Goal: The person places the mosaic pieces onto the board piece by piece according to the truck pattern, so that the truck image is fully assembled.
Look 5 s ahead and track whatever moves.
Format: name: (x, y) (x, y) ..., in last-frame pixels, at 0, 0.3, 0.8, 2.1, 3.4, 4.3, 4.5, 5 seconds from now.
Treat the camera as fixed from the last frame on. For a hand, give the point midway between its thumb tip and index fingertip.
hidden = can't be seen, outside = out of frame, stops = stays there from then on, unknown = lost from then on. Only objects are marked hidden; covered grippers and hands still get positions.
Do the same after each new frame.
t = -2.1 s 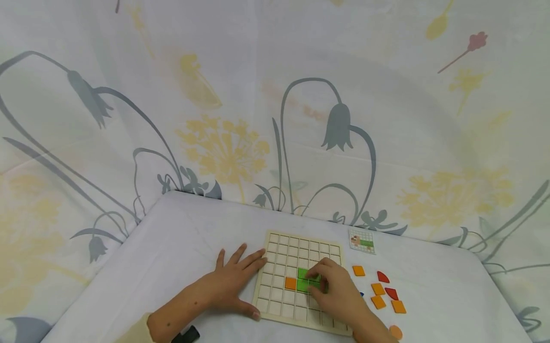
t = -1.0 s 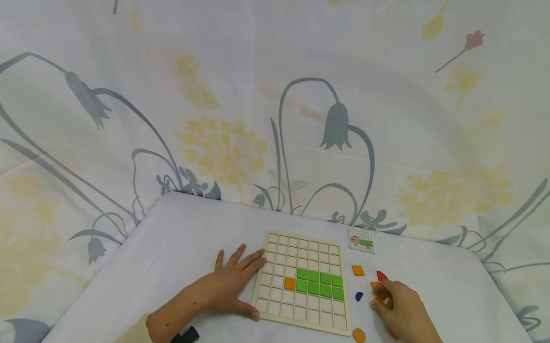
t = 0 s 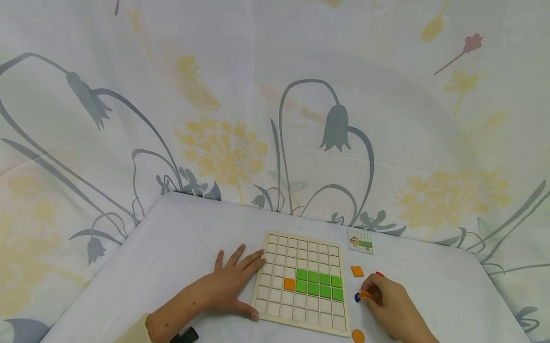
orange square tile: (365, 295) (339, 286) (299, 276) (277, 282) stops
orange square tile: (358, 272) (358, 272) (358, 272) (358, 272) (356, 273) (285, 268) (272, 271) (265, 280)
right hand: (363, 295) (339, 285) (299, 275) (308, 269) (356, 271) (287, 266) (276, 267) (268, 274)

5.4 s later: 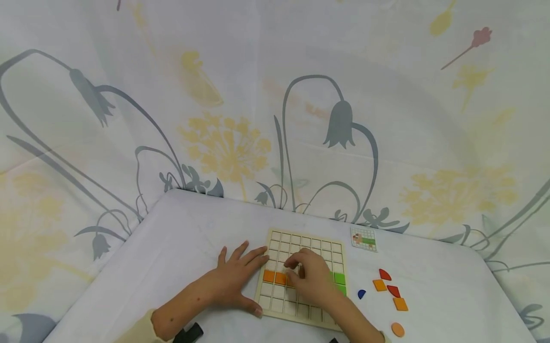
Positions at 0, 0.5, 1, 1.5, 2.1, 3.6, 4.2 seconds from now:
orange square tile: (379, 285) (379, 284) (379, 283) (379, 282) (377, 285) (293, 266) (294, 269)
right hand: (289, 269) (359, 273) (378, 282) (378, 282) (378, 281) (294, 262) (308, 267)

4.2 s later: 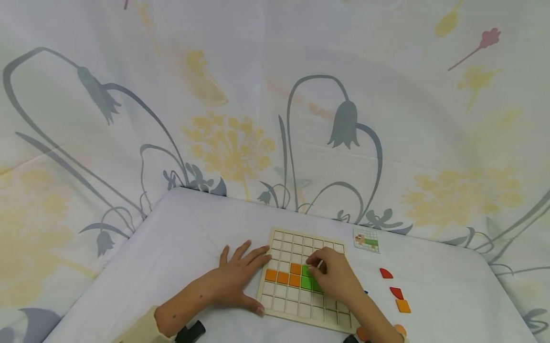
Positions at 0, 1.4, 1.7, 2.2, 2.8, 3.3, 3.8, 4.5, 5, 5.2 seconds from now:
orange square tile: (403, 306) (402, 306) (400, 303) (354, 279) (305, 257) (296, 258) stops
red quarter-circle tile: (386, 273) (386, 273) (386, 273) (386, 273) (386, 273) (386, 273) (386, 273) (384, 274) (380, 272) (371, 266)
right hand: (310, 267) (401, 303) (395, 300) (354, 275) (306, 254) (299, 255) (325, 254) (388, 270) (382, 269) (373, 265)

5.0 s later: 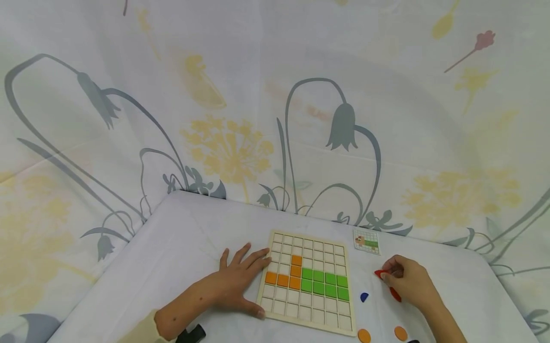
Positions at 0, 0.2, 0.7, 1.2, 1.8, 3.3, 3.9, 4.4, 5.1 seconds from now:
red quarter-circle tile: (380, 273) (371, 268) (334, 257) (296, 254) (286, 259) stops
red quarter-circle tile: (395, 294) (395, 294) (395, 294) (395, 294) (395, 294) (395, 294) (394, 289) (363, 275) (300, 262)
right hand: (382, 271) (373, 266) (338, 255) (300, 251) (289, 254) (388, 277) (391, 289) (357, 274) (300, 261)

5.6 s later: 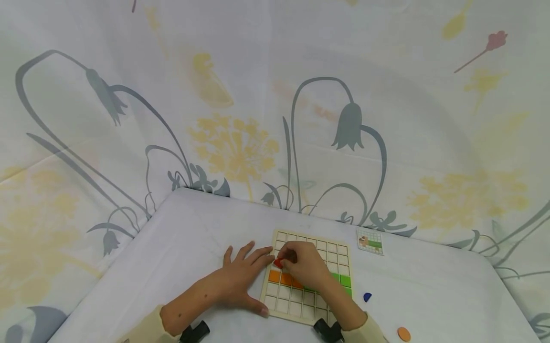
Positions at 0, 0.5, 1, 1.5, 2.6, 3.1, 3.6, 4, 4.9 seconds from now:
blue semicircle tile: (367, 296) (367, 296) (367, 296) (367, 296) (366, 298) (360, 294) (324, 277) (299, 269) (286, 269)
right hand: (282, 260) (281, 260) (279, 263) (299, 265) (368, 298) (363, 295) (327, 276) (303, 268) (290, 266)

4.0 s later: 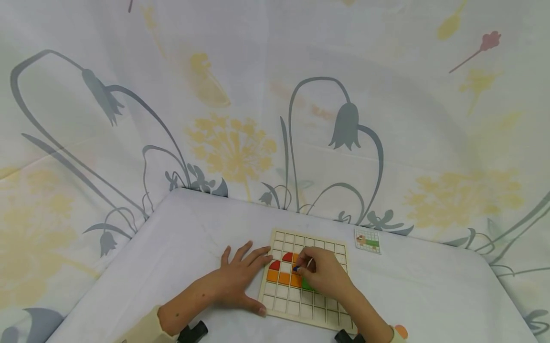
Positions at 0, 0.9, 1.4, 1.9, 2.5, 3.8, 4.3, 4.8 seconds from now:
blue semicircle tile: (297, 269) (284, 268) stops
orange round tile: (364, 334) (364, 334) (364, 334) (364, 334) (366, 334) (332, 302) stops
right hand: (301, 267) (288, 265) (313, 275) (356, 311) (363, 329) (335, 298) (365, 302) (393, 323)

